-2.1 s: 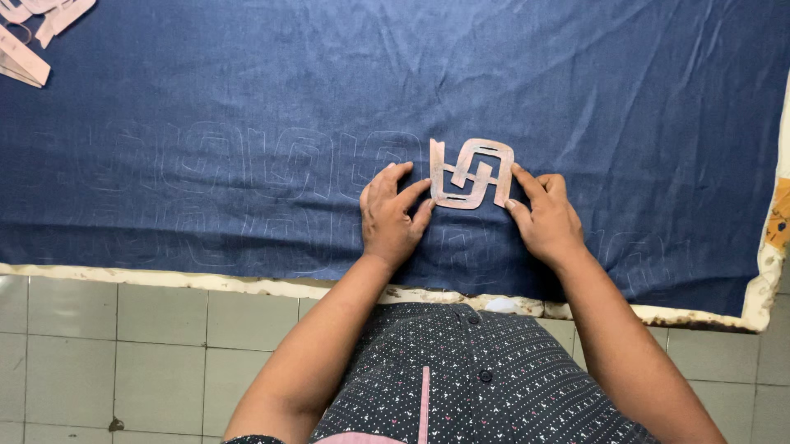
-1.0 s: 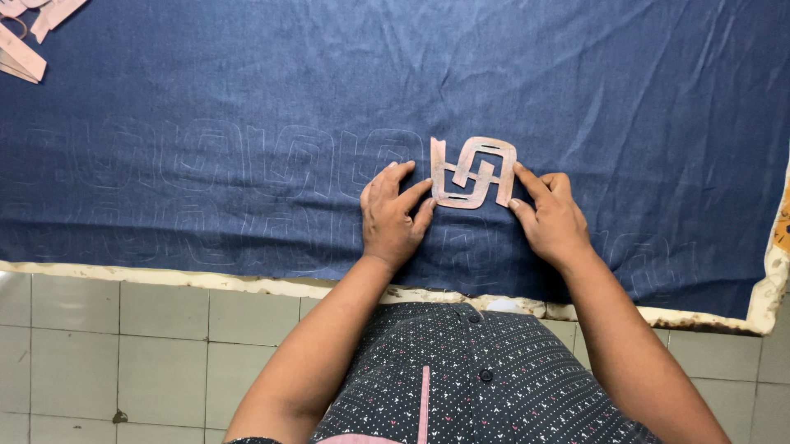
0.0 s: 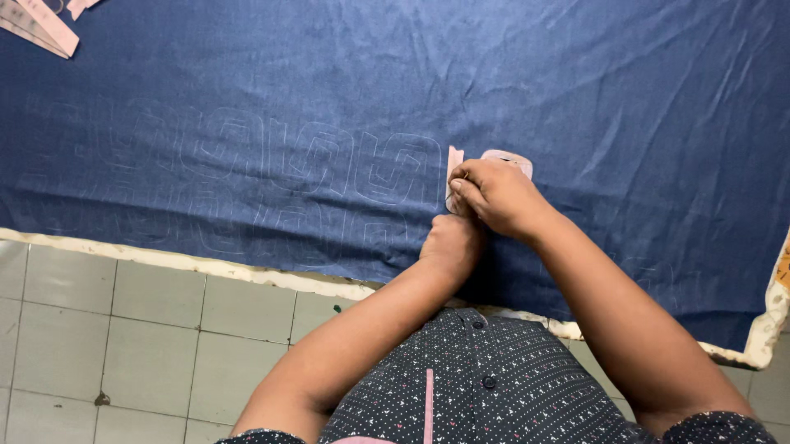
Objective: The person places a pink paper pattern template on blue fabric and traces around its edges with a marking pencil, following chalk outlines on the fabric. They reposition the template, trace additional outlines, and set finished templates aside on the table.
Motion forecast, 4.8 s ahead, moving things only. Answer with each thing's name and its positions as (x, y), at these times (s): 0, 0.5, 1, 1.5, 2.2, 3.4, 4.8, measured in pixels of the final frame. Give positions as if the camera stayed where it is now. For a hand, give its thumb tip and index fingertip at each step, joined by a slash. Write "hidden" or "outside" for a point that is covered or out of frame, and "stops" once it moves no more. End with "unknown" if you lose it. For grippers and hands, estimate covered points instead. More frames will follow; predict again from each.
pink interlocking paper template: (489, 179) (424, 152) (417, 152) (452, 153) (507, 141) (546, 130) (514, 89)
short marking pencil: hidden (390, 97) (402, 106) (444, 138) (528, 133) (601, 122) (493, 108)
left hand: (470, 230)/(462, 226) (409, 181)/(395, 153) (387, 172)/(387, 170) (415, 172)/(418, 167) (470, 166)/(476, 147) (513, 157)/(534, 130) (482, 127)/(483, 94)
right hand: (454, 183)/(454, 184) (384, 97)/(388, 96) (397, 107)/(403, 108) (446, 145)/(442, 136) (526, 138)/(528, 133) (592, 124)/(590, 121) (490, 115)/(490, 106)

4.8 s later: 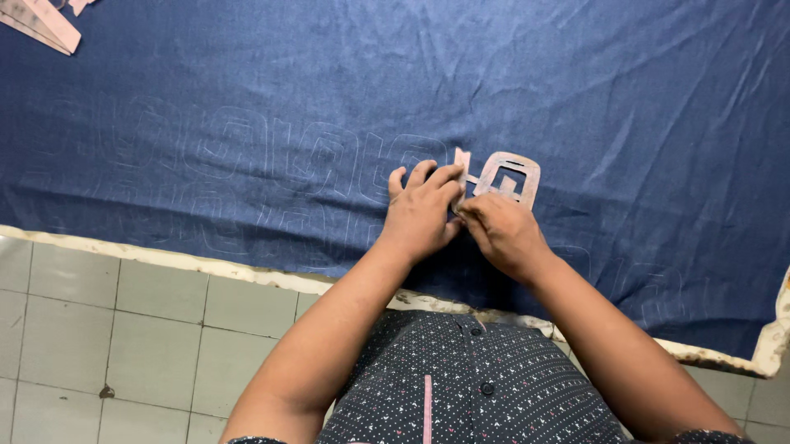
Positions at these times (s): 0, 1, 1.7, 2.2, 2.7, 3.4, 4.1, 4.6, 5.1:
pink interlocking paper template: (492, 187) (482, 188) (544, 173) (616, 187) (653, 203) (625, 186) (612, 151) (601, 134) (553, 147)
short marking pencil: (467, 211) (484, 176) (592, 139) (694, 225) (731, 246) (700, 193) (634, 154) (621, 150) (556, 166)
left hand: (457, 224)/(459, 190) (455, 201)/(456, 182) (536, 197)/(567, 175) (610, 213)/(641, 197) (643, 233)/(669, 211) (604, 212)/(613, 193) (573, 175)/(588, 160) (566, 162)/(585, 110) (521, 172)/(538, 125)
right hand: (463, 218)/(464, 209) (480, 177)/(483, 170) (591, 137)/(590, 136) (692, 232)/(690, 225) (724, 251)/(720, 243) (692, 193)/(693, 188) (633, 158)/(629, 151) (615, 157)/(615, 149) (554, 170)/(551, 163)

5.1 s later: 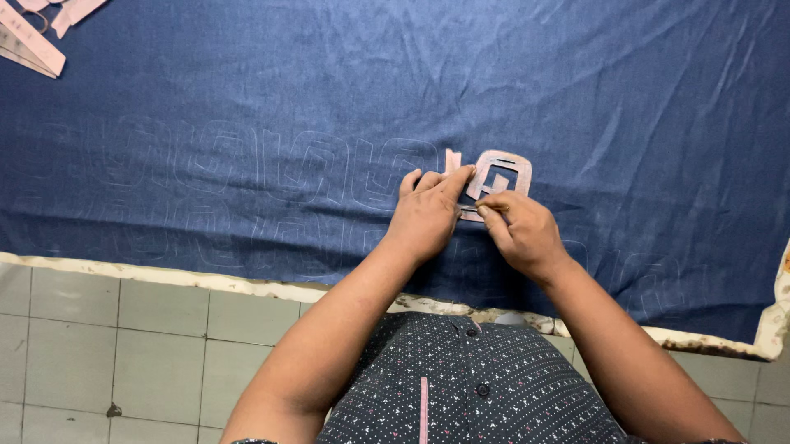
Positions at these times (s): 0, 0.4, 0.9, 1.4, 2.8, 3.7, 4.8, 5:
pink interlocking paper template: (485, 186) (487, 205) (525, 221) (550, 344) (764, 403) (761, 404) (752, 401) (730, 386)
short marking pencil: (486, 206) (500, 231) (565, 199) (587, 316) outside outside outside outside
left hand: (459, 209)/(470, 167) (459, 220)/(480, 199) (491, 240)/(516, 209) (510, 362)/(531, 331) (705, 435)/(715, 409) (707, 434)/(712, 412) (697, 432)/(711, 410) (682, 415)/(675, 397)
right hand: (484, 210)/(482, 203) (497, 236)/(497, 229) (564, 201)/(559, 193) (576, 331)/(584, 301) outside outside outside outside

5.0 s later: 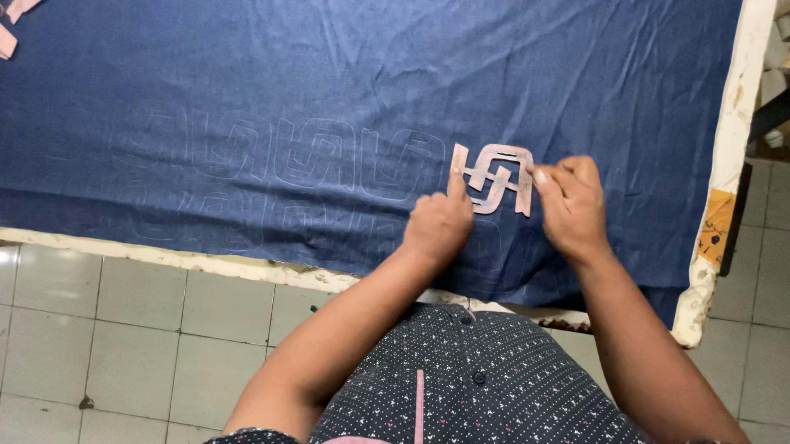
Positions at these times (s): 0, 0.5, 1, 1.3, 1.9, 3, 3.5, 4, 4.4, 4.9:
short marking pencil: (548, 169) (503, 146) (460, 123) (475, 128) (479, 154) (515, 157) (535, 168) (527, 190) (499, 212) (476, 207)
left hand: (457, 208)/(456, 198) (464, 215)/(458, 203) (455, 193)/(450, 190) (447, 189)/(449, 181) (445, 185)/(451, 172) (457, 191)/(477, 166) (457, 194)/(476, 172) (454, 197)/(475, 176) (449, 198)/(462, 174) (447, 215)/(447, 185)
right hand: (541, 174)/(533, 164) (438, 168)/(444, 168) (452, 123)/(458, 123) (468, 129)/(474, 130) (476, 156)/(475, 150) (508, 158)/(509, 156) (522, 166)/(523, 164) (517, 189)/(517, 187) (493, 215)/(496, 210) (471, 212)/(473, 206)

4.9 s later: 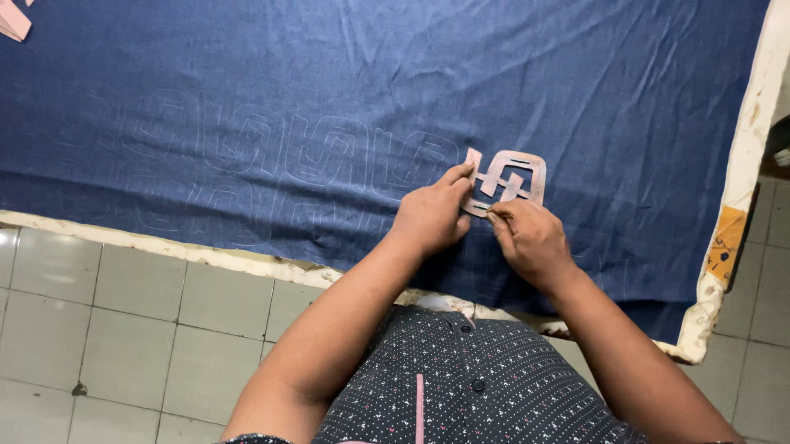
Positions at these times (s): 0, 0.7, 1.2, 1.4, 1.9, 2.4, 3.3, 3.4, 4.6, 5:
short marking pencil: (496, 213) (509, 178) (505, 160) (507, 154) (555, 150) (567, 218) (559, 213) (561, 200) (533, 175) (516, 192)
left hand: (464, 220)/(466, 189) (474, 201)/(473, 182) (475, 195)/(477, 175) (483, 198)/(485, 177) (505, 200)/(528, 182) (509, 198)/(533, 187) (504, 203)/(525, 184) (510, 201)/(523, 180) (474, 186)/(499, 158) (473, 185)/(496, 154)
right hand: (490, 217)/(492, 212) (501, 179)/(502, 175) (501, 161)/(502, 158) (501, 156)/(503, 153) (547, 150)/(548, 149) (561, 219)/(562, 217) (551, 213)/(551, 209) (554, 199)/(554, 196) (529, 176)/(525, 170) (511, 197)/(510, 190)

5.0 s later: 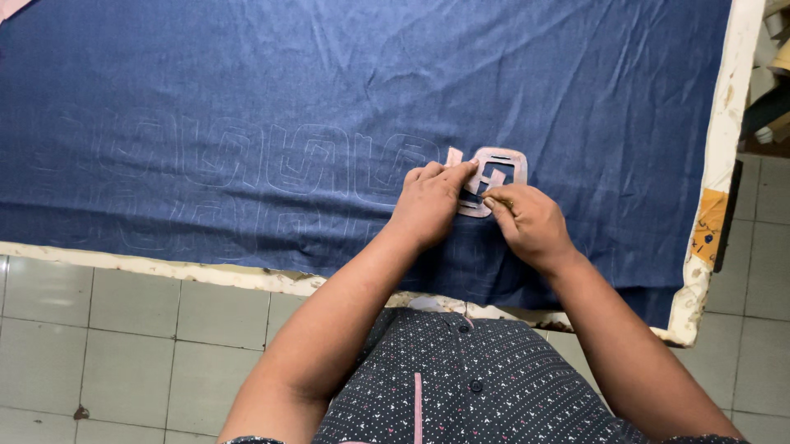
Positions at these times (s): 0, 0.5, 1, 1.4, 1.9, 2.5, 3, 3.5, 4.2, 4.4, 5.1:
pink interlocking paper template: (485, 183) (484, 180) (485, 177) (492, 176) (507, 177) (607, 188) (702, 210) (691, 206) (677, 202) stops
short marking pencil: (494, 199) (483, 192) (495, 198) (525, 150) (547, 144) hidden hidden (740, 237) (732, 239) stops
left hand: (453, 193)/(473, 161) (453, 194)/(472, 160) (455, 189)/(478, 160) (472, 188)/(485, 168) (477, 194)/(495, 169) (555, 208)/(579, 171) (648, 255)/(655, 226) (647, 237)/(644, 210) (641, 231)/(635, 213) stops
right hand: (489, 203)/(488, 197) (481, 197)/(478, 192) (487, 201)/(487, 196) (521, 146)/(520, 144) (543, 146)/(537, 133) (630, 210)/(624, 187) (733, 233)/(759, 198) (722, 242)/(723, 216) (710, 242)/(710, 208) stops

